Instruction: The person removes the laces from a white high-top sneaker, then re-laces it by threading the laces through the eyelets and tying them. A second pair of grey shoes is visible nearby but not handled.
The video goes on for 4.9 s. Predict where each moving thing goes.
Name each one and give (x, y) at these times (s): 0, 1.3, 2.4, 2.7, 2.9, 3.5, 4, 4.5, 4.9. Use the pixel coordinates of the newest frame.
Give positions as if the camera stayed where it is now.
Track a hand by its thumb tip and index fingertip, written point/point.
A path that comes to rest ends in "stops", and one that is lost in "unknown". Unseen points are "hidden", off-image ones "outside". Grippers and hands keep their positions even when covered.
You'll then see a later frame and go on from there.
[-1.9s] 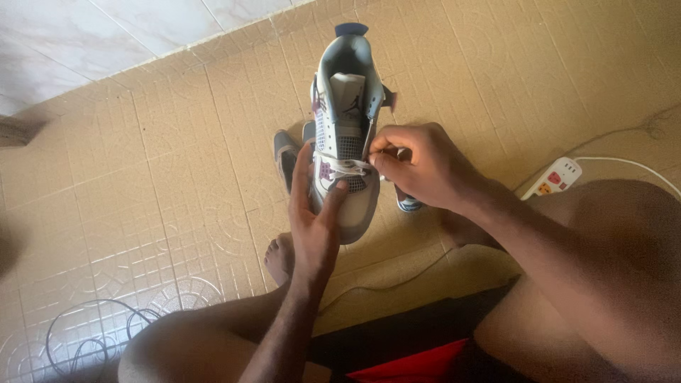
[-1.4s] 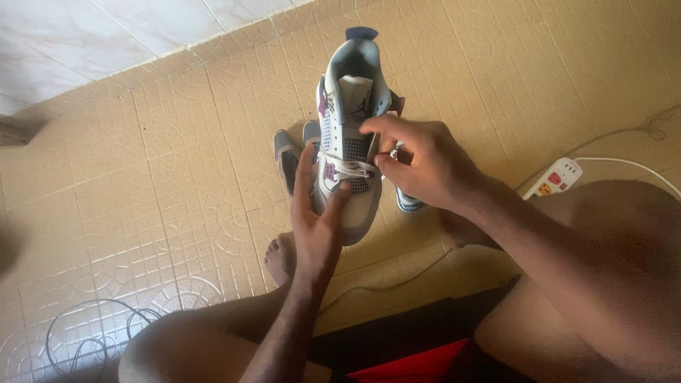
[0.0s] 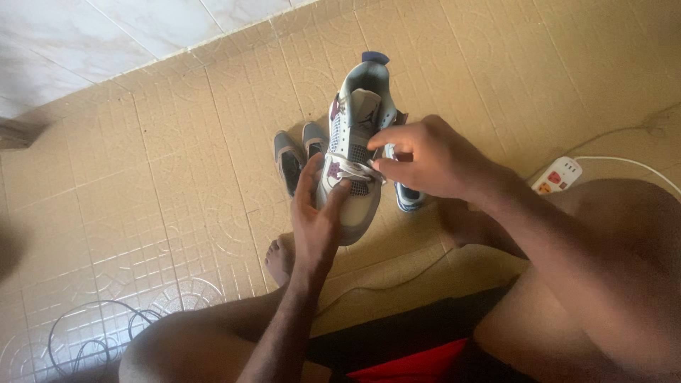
white and blue high-top sneaker: (354, 149) (345, 147) (351, 151) (350, 152) (356, 155) (365, 159) (361, 158) (368, 160) (363, 156)
white shoelace: (362, 169) (363, 163) (368, 158) (366, 165) (365, 176) (375, 180) (376, 175) (375, 181) (381, 171)
left hand: (345, 184)/(319, 157) (340, 188)/(322, 162) (343, 193)/(318, 164) (344, 190)/(316, 164) (350, 194)/(315, 161) (356, 197)/(324, 161) (349, 192)/(325, 164) (358, 198)/(329, 164) (354, 192)/(331, 161)
right hand: (380, 169)/(371, 148) (377, 153)/(360, 138) (396, 99)/(389, 100) (386, 145)/(368, 126) (376, 166)/(362, 163) (383, 176)/(382, 176) (387, 155)/(371, 148) (387, 178)/(391, 177) (394, 152)/(392, 150)

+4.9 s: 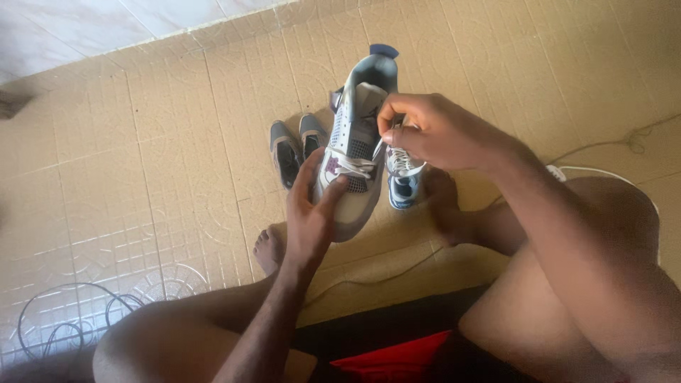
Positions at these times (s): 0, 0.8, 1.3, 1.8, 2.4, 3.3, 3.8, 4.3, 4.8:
white and blue high-top sneaker: (355, 145) (353, 150) (342, 147) (340, 146) (345, 145) (345, 142) (352, 140) (338, 141) (348, 145)
white shoelace: (372, 160) (358, 168) (348, 167) (354, 177) (344, 168) (355, 170) (333, 158) (345, 162) (339, 161)
left hand: (344, 179)/(322, 148) (344, 185)/(326, 161) (345, 182)/(320, 164) (343, 184)/(315, 162) (343, 187)/(322, 159) (342, 182)/(320, 155) (345, 193)/(327, 160) (340, 183)/(318, 151) (343, 193)/(325, 159)
right hand: (386, 142)/(384, 140) (362, 155)/(358, 150) (351, 159)/(352, 151) (388, 182)/(390, 183) (355, 177)/(364, 175) (383, 191)/(390, 189) (342, 160)/(343, 158) (369, 167)/(372, 165) (352, 161)/(353, 164)

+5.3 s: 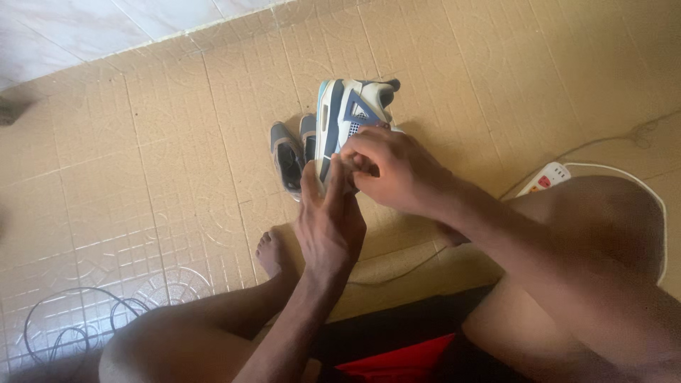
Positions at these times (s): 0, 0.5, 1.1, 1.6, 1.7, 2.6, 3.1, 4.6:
white shoelace: (349, 170) (372, 169) (363, 176) (358, 178) (359, 178) (361, 170) (361, 177) (351, 169)
left hand: (344, 188)/(334, 154) (343, 184)/(317, 164) (350, 187)/(320, 168) (356, 187)/(324, 168) (356, 186)/(330, 167) (346, 183)/(320, 166) (350, 184)/(324, 162) (335, 183)/(316, 157)
right hand: (352, 171)/(346, 160) (380, 132)/(376, 137) (361, 155)/(359, 154) (364, 164)/(367, 167) (364, 165)/(373, 169) (363, 144)/(372, 143) (356, 163)/(365, 163) (366, 157)/(360, 143)

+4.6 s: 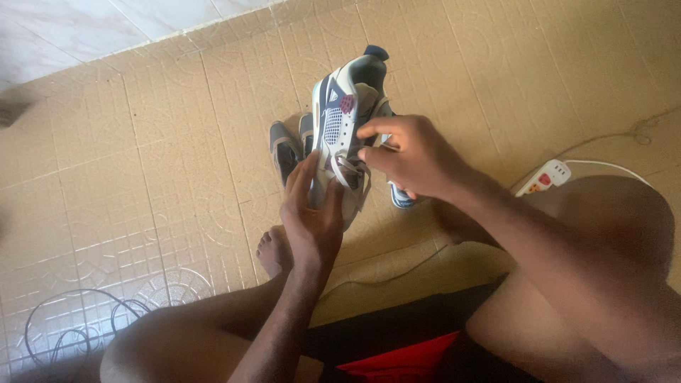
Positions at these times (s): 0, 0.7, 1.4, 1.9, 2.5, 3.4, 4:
white shoelace: (351, 168) (351, 157) (348, 145) (351, 153) (349, 164) (363, 168) (361, 167)
right hand: (366, 156)/(360, 142) (382, 139)/(373, 123) (391, 122)/(388, 114) (377, 132)/(380, 134) (355, 164)/(352, 160) (365, 145)/(366, 153) (368, 149)/(364, 144)

